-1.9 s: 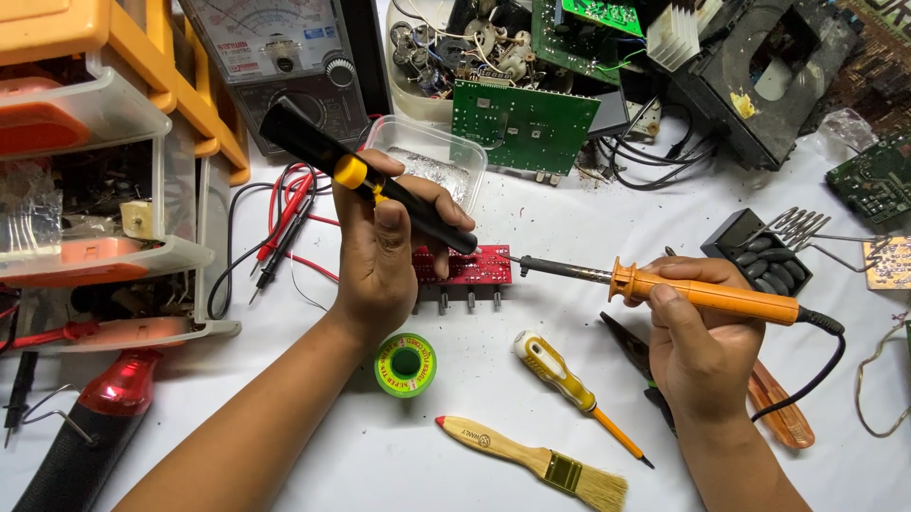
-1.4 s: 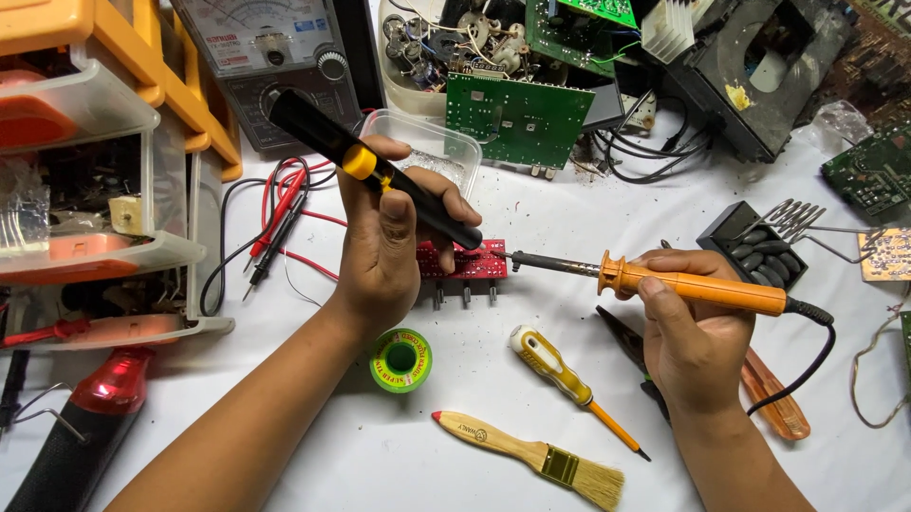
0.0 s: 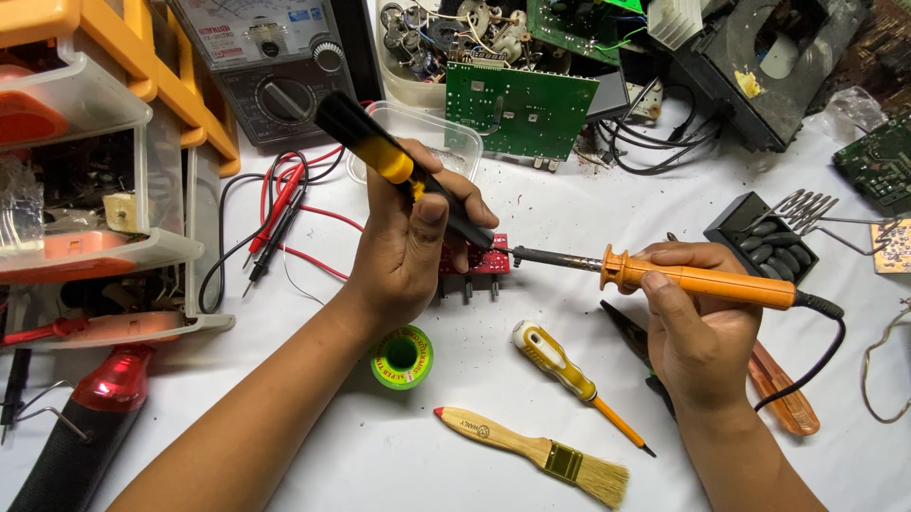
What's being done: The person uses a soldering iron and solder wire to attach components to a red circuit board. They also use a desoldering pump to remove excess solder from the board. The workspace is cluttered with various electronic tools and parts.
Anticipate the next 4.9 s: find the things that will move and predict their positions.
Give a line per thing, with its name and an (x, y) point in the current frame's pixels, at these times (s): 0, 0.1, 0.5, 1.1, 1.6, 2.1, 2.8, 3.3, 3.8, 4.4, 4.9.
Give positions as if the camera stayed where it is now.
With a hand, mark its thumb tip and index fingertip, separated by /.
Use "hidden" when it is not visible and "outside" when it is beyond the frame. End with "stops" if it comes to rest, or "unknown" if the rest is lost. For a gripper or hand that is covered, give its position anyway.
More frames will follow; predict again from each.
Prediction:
black and yellow desoldering pump: (407, 175) (407, 174) (295, 109) (298, 115) (300, 117) (316, 98) (379, 137) (392, 143) (405, 151) (411, 157) (393, 148)
left hand: (435, 198)/(439, 178) (431, 195)/(436, 174) (331, 114)/(340, 89) (116, 106)/(322, 126) (296, 114)/(335, 114) (331, 110)/(359, 92) (409, 157)/(411, 125) (418, 163)/(424, 138) (431, 170)/(437, 151) (439, 180)/(443, 155) (420, 165)/(423, 146)

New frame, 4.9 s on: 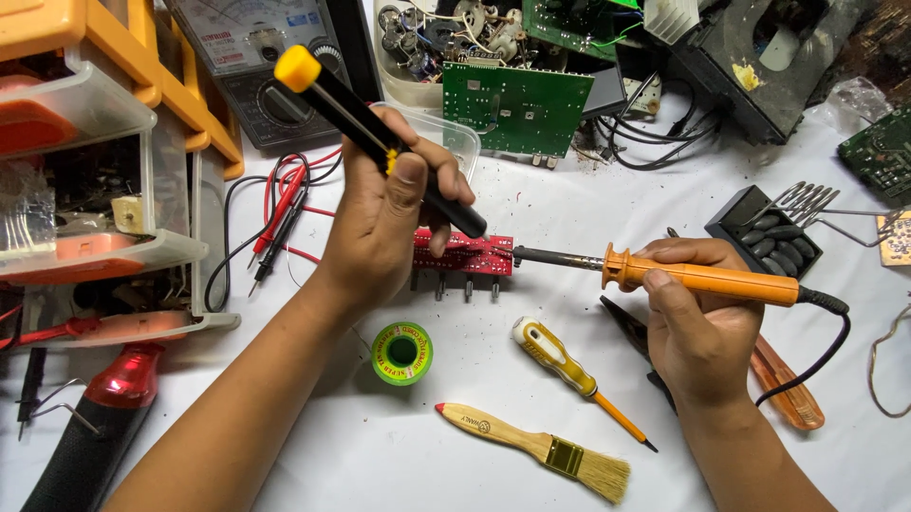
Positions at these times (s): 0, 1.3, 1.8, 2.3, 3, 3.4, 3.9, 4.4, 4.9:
black and yellow desoldering pump: (387, 148) (279, 99) (363, 119) (395, 148) (413, 163) (404, 160) (272, 102) (282, 106) (268, 98)
left hand: (413, 164)/(417, 146) (240, 88)/(311, 85) (371, 134)/(393, 115) (417, 185)/(427, 145) (430, 203)/(446, 164) (429, 196)/(439, 159) (75, 83)/(294, 111) (208, 91)/(307, 107) (229, 90)/(295, 96)

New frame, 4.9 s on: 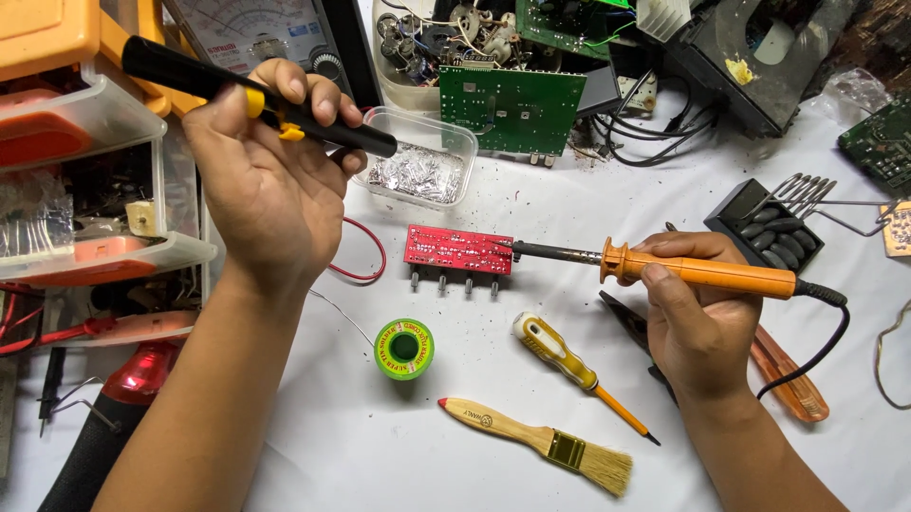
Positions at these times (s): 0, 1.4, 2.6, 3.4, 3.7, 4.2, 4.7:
orange soldering iron: (658, 267) (658, 258) (656, 261) (661, 256) (665, 256) (676, 252) (668, 254)
black and yellow desoldering pump: (268, 104) (430, 195) (442, 205) (448, 207) (457, 218) (433, 187) (286, 133)
left hand: (231, 97)/(293, 101) (371, 158)/(421, 192) (381, 163)/(431, 197) (384, 169)/(435, 202) (390, 179)/(445, 213) (416, 178)/(443, 161) (255, 87)/(319, 80)
right hand: (654, 272)/(660, 254) (579, 304)/(599, 284) (592, 299)/(602, 297) (602, 297)/(606, 293) (618, 302)/(613, 303) (618, 296)/(622, 292) (601, 301)/(602, 300)

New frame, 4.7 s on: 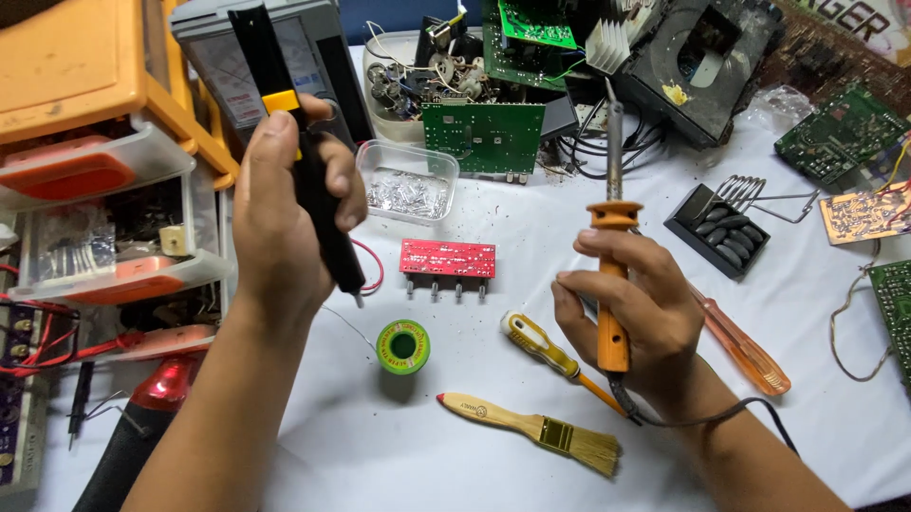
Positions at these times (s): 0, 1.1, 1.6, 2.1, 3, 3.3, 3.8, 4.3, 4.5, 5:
orange soldering iron: (613, 238) (444, 108) (649, 238) (705, 268) (742, 283) (762, 267) (822, 220) (739, 224) (730, 234) (718, 242)
black and yellow desoldering pump: (302, 156) (283, 154) (207, 143) (208, 103) (396, 230) (404, 243) (381, 233) (450, 457) (401, 457) (372, 443)
left hand: (278, 122)/(326, 115) (244, 143)/(280, 104) outside/(191, 164) (140, 86)/(209, 100) (414, 263)/(418, 202) (417, 276)/(421, 233) (427, 259)/(402, 222) (495, 492)/(471, 479) (438, 488)/(430, 475) (360, 418)/(360, 379)
right hand: (565, 282)/(565, 280) (441, 159)/(421, 153) (613, 284)/(608, 280) (673, 299)/(673, 306) (709, 282)/(739, 303) (746, 294)/(787, 276) (813, 233)/(854, 207) (737, 232)/(763, 209) (729, 242)/(747, 221) (720, 248)/(735, 228)

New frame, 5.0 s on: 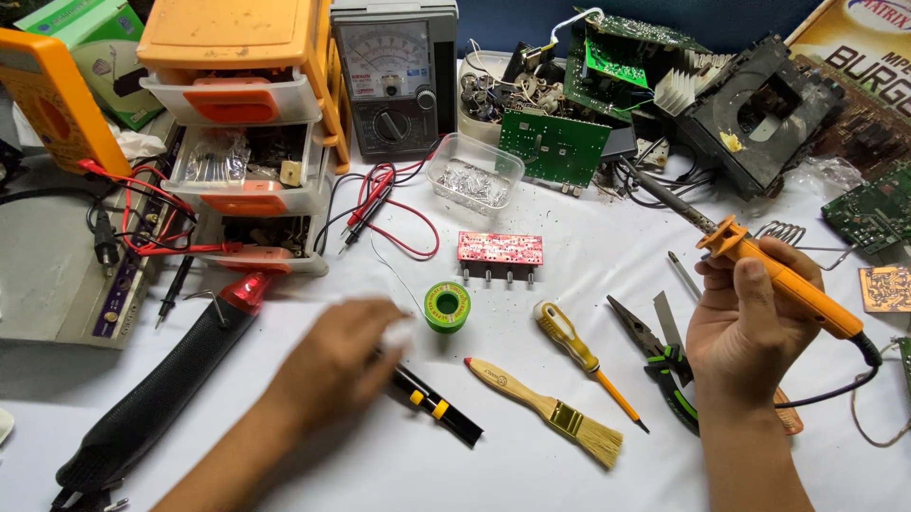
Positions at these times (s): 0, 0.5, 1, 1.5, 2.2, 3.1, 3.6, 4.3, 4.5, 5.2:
orange soldering iron: (749, 256) (737, 258) (775, 206) (752, 132) (623, 212) (592, 241) (602, 236) (597, 238) (595, 238) (587, 243)
solder wire from green spool: (396, 276) (395, 271) (401, 273) (442, 177) (436, 208) (431, 193) (436, 201) stops
left hand: (403, 347)/(411, 315) (354, 246)/(365, 246) (404, 235)/(412, 239) (433, 180)/(437, 182) (432, 222)/(426, 227) (428, 216)/(421, 223) (430, 221)/(430, 218) (433, 225)/(425, 224) stops
right hand: (749, 260)/(765, 246) (736, 264)/(752, 250) (774, 212)/(786, 197) (761, 129)/(765, 127) (621, 216)/(625, 201) (588, 244)/(593, 234) (598, 238)/(601, 227) (593, 243)/(599, 232) (591, 241)/(595, 233) (581, 247)/(586, 240)

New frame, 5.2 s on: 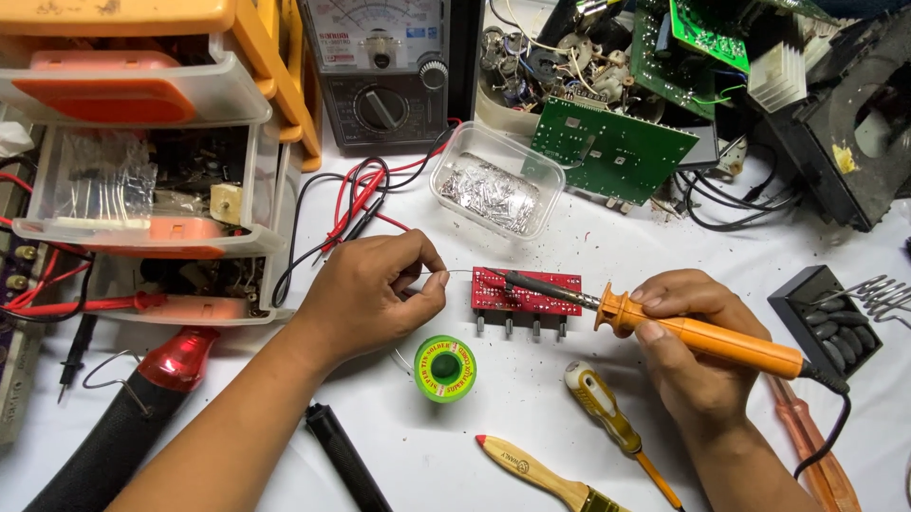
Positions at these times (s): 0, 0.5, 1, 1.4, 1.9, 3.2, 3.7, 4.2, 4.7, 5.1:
right hand: (647, 328)/(654, 316) (639, 330)/(644, 318) (643, 327)/(647, 314) (632, 330)/(641, 321) (629, 328)/(637, 319) (649, 336)/(656, 321) (638, 331)/(643, 319) stops

